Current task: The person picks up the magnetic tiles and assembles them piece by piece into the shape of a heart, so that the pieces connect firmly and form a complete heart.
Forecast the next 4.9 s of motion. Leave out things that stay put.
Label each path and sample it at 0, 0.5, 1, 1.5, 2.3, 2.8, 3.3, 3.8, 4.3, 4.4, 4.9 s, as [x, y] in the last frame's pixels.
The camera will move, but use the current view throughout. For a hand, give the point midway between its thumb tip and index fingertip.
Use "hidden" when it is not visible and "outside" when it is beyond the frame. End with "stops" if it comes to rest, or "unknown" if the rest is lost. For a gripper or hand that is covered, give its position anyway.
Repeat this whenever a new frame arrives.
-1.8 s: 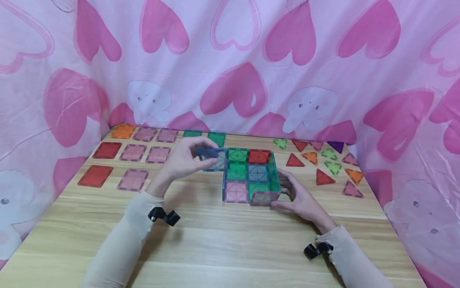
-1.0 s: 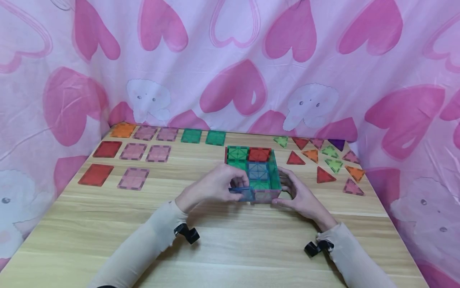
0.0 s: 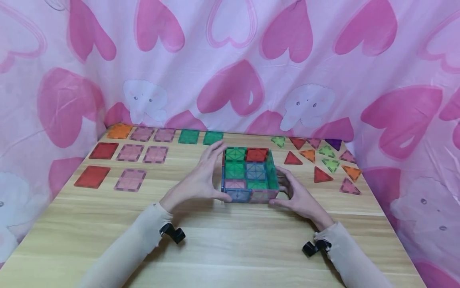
multicolored magnetic tile box: [249, 175] [239, 176] [233, 178] stops
blue square tile: [238, 196] [226, 196] [220, 198] stops
green square tile: [213, 138] [213, 138] [213, 138] [213, 138] [213, 148] [207, 138] [235, 143] [247, 158] stops
left hand: [232, 174] [218, 179] [202, 172] [210, 147] [209, 151] [205, 138] [232, 142] [247, 157] [232, 137] [218, 130] [198, 137]
right hand: [274, 185] [262, 184] [258, 187] stops

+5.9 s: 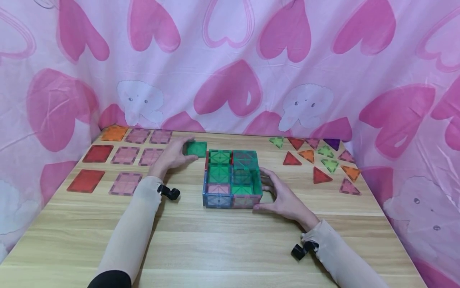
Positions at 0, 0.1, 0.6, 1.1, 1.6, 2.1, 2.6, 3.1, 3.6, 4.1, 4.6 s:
green square tile: [196, 149] [195, 150] [213, 147] [221, 158] stops
pink square tile: [150, 157] [150, 157] [150, 157] [150, 157] [150, 157] [150, 157] [152, 158] [161, 155] [229, 170] [249, 183] [248, 183]
left hand: [196, 147] [196, 148] [213, 147] [222, 157] [204, 138] [165, 143] [155, 158] [163, 154] [231, 170] [253, 185] [252, 184]

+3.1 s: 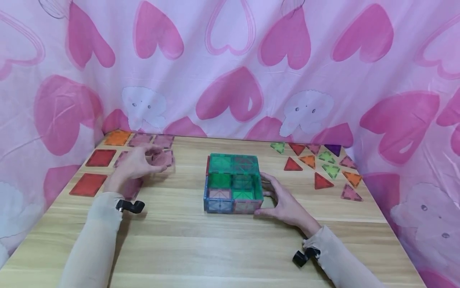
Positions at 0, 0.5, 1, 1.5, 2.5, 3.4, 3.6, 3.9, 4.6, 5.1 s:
pink square tile: [162, 159] [229, 174] [249, 187] stops
pink square tile: [132, 189] [132, 189] [132, 189] [132, 189] hidden [135, 189] [140, 189] [148, 191] [217, 188] [220, 185]
left hand: [165, 158] [232, 174] [253, 189] [253, 188] [180, 158] [136, 191] [136, 191] [143, 191] [211, 187] [215, 184]

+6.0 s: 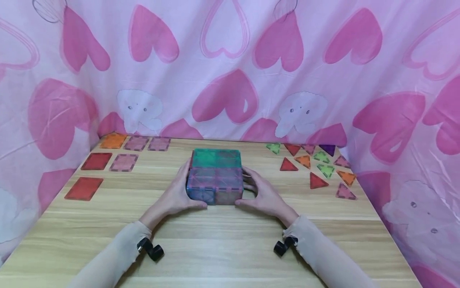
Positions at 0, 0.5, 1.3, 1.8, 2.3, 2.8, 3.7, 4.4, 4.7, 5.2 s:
multicolored magnetic tile box: [216, 177] [200, 166] [199, 163] [197, 158] stops
blue square tile: [202, 196] [186, 182] [184, 179] [183, 173] stops
green square tile: [229, 158] [215, 148] [214, 146] [211, 141] stops
green square tile: [205, 158] [192, 147] [191, 145] [189, 140] stops
pink square tile: [229, 178] [213, 166] [212, 164] [209, 157] stops
pink square tile: [202, 178] [187, 165] [186, 162] [184, 156] stops
red triangle tile: [287, 166] [287, 166] [287, 166] [286, 165] [285, 166] [269, 174] [257, 187] [248, 189] [246, 191] [245, 190]
red triangle tile: [317, 182] [317, 182] [317, 182] [317, 182] [317, 182] [317, 182] [316, 182] [317, 180] [314, 183] [285, 182]
left hand: [200, 180] [186, 170] [187, 168] [184, 165] [180, 160] [212, 162] [255, 186] [246, 185] [243, 191] [243, 191]
right hand: [238, 185] [236, 176] [294, 167] [290, 169] [286, 174] [272, 181] [318, 176] [318, 178] [311, 182] [292, 182]

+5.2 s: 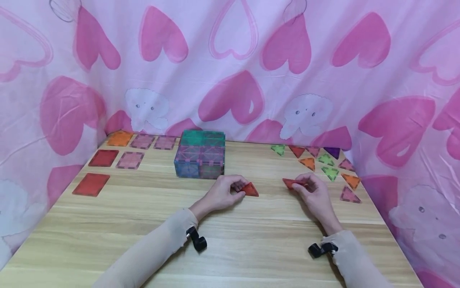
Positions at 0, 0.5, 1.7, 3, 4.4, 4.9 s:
red triangle tile: [250, 190] [250, 190] [250, 189] [251, 189] [273, 180] [260, 164]
red triangle tile: [290, 183] [261, 188] [263, 187] [263, 187] [285, 180] [270, 169]
pink triangle tile: [349, 196] [349, 196] [347, 195] [301, 197] [297, 183] [280, 177]
right hand: [296, 183] [264, 188] [353, 182] [294, 200] [296, 185] [278, 178]

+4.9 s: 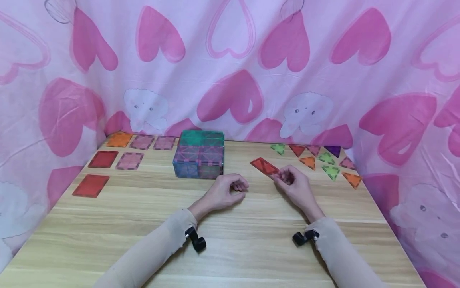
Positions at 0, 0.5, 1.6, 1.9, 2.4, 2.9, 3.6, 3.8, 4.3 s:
red triangle tile: [259, 164] [240, 146] [234, 144] stops
red triangle tile: [269, 169] [246, 152] [241, 149] stops
pink triangle tile: [279, 176] [253, 160] [247, 157] stops
light green triangle tile: [278, 149] [278, 149] [278, 148] [277, 163] [260, 186] [262, 187] [253, 195] stops
orange triangle tile: [308, 162] [308, 162] [308, 162] [308, 162] [308, 162] [308, 162] [306, 165] [301, 168] [299, 171]
left hand: [247, 193] [247, 193] [247, 193] [247, 193] [246, 193] [249, 192] [248, 202] [249, 202] [255, 196]
right hand: [278, 178] [252, 159] [280, 156] [282, 169] [270, 191] [310, 164] [308, 173] [306, 171] [303, 170]

